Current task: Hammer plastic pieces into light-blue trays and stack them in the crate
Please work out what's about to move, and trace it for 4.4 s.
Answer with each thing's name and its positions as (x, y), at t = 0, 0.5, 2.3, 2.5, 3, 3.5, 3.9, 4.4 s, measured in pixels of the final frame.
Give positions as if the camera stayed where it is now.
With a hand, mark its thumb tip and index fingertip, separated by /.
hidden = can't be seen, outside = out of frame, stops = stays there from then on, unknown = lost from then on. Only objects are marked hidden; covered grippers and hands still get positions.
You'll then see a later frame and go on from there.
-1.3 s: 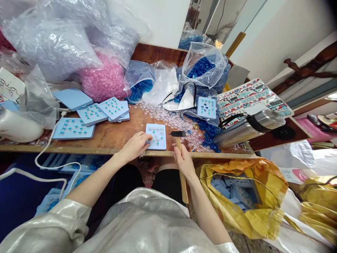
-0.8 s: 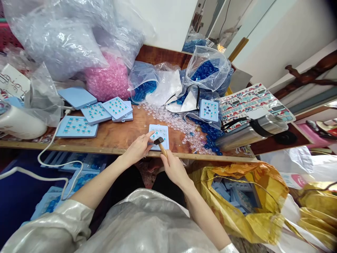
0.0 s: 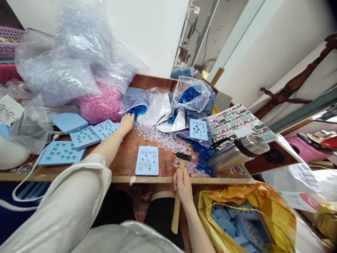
wooden-handled hammer: (180, 186) (178, 185) hidden (167, 174) (171, 184) (173, 183) (171, 184) (172, 189)
long blue plastic piece: hidden (135, 146) (147, 155) stops
long blue plastic piece: hidden hidden hidden hidden hidden (136, 144) (131, 154) (151, 167)
left hand: (131, 120)/(134, 117) (136, 142)/(138, 140) (142, 156)/(146, 155) (142, 156)/(146, 155) (135, 128)/(136, 124) (133, 142)/(135, 138) (128, 156)/(132, 152) (148, 170)/(150, 168)

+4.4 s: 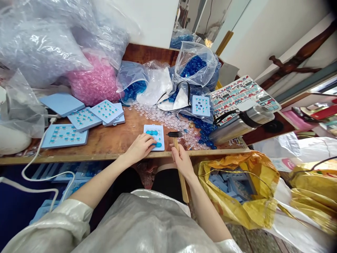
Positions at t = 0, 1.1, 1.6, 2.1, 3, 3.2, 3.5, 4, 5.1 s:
wooden-handled hammer: (179, 161) hidden (185, 154) (184, 154) (183, 153) (183, 155) (183, 159) (188, 159) (181, 159)
left hand: (155, 146)/(156, 144) (172, 103)/(175, 102) (172, 102)/(172, 101) (173, 105)/(173, 105) (159, 136)/(161, 136) (159, 137)/(160, 136) (160, 132)/(162, 132) (187, 116)/(188, 119) (149, 136)/(151, 136)

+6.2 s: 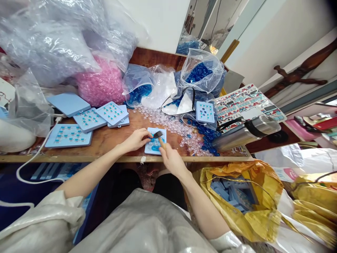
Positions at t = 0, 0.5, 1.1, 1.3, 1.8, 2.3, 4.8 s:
wooden-handled hammer: (168, 156) (183, 161) (177, 164) (177, 162) (174, 165) (173, 164) (170, 162)
light-blue studded tray: (156, 141) (157, 141) (161, 140) (141, 174) outside outside hidden
long blue plastic piece: (156, 148) (160, 148) (163, 148) (144, 186) hidden hidden hidden
left hand: (150, 140)/(152, 139) (173, 144)/(173, 132) (163, 139)/(152, 122) (135, 179)/(132, 150) outside outside (54, 205)/(51, 215)
right hand: (162, 148)/(161, 150) (182, 144)/(177, 145) (175, 147)/(170, 146) (175, 147)/(171, 147) (169, 150)/(168, 149) (168, 149)/(167, 148) (167, 144)/(168, 145)

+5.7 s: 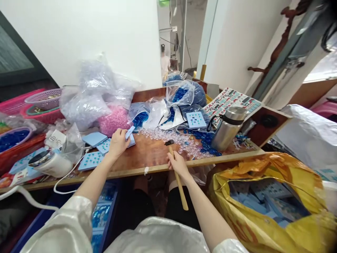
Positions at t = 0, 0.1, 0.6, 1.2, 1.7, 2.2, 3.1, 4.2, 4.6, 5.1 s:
wooden-handled hammer: (176, 171) (176, 171) (178, 171) (177, 170) (176, 165) (174, 166) (170, 151) (177, 156) (177, 156) (174, 157)
light-blue studded tray: (128, 134) (134, 136) (147, 154) (160, 152) stops
left hand: (128, 138)/(128, 132) (138, 137)/(136, 130) (155, 146)/(151, 142) (148, 138)/(151, 137) (149, 138)/(150, 136) (153, 145)/(154, 142) (154, 147)/(154, 141) (157, 143)/(159, 142) stops
right hand: (168, 153)/(168, 159) (168, 153)/(169, 159) (171, 152)/(170, 157) (171, 152)/(169, 155) (171, 151)/(169, 154) (170, 151)/(169, 153) (164, 147)/(163, 143) (171, 150)/(170, 151) (171, 150)/(170, 151) (168, 153)/(168, 154)

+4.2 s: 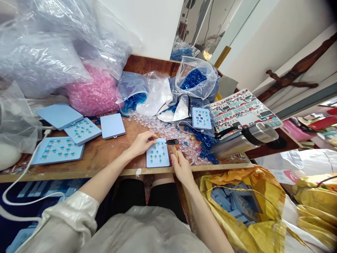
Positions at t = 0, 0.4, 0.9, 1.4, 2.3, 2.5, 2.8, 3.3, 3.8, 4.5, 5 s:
wooden-handled hammer: (178, 163) (178, 164) (173, 163) (170, 155) (176, 157) (176, 159) (180, 164) (182, 165) (179, 162) (182, 171) (169, 158)
left hand: (156, 142)/(157, 140) (157, 145)/(157, 144) (156, 142)/(157, 142) (155, 142)/(154, 126) (148, 135)/(152, 131) (149, 134)/(153, 135) (157, 138)/(158, 136) (161, 143)/(161, 141) (161, 145)/(158, 142) (157, 142)/(158, 138) (157, 146)/(156, 140)
right hand: (173, 155)/(170, 154) (173, 156)/(170, 155) (168, 158)/(166, 157) (165, 148)/(164, 149) (170, 149)/(168, 151) (171, 153)/(168, 155) (174, 153)/(171, 152) (176, 154)/(173, 152) (172, 152)/(169, 151) (176, 154)/(172, 153) (163, 151)/(162, 152)

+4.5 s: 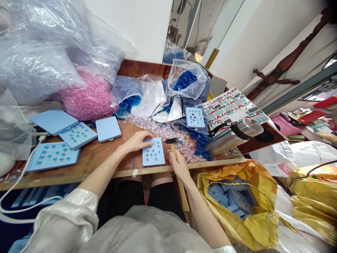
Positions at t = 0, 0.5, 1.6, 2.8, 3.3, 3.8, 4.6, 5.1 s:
wooden-handled hammer: (177, 169) (165, 157) (179, 170) hidden hidden (179, 171) (176, 171) (176, 172)
left hand: (153, 142)/(153, 138) (153, 146)/(152, 141) (160, 144)/(160, 141) (153, 132)/(156, 132) (161, 147)/(160, 143) (161, 150)/(159, 148) (141, 140)/(143, 141) (127, 146)/(129, 143)
right hand: (171, 153)/(167, 152) (158, 150)/(158, 152) (173, 154)/(169, 152) unknown

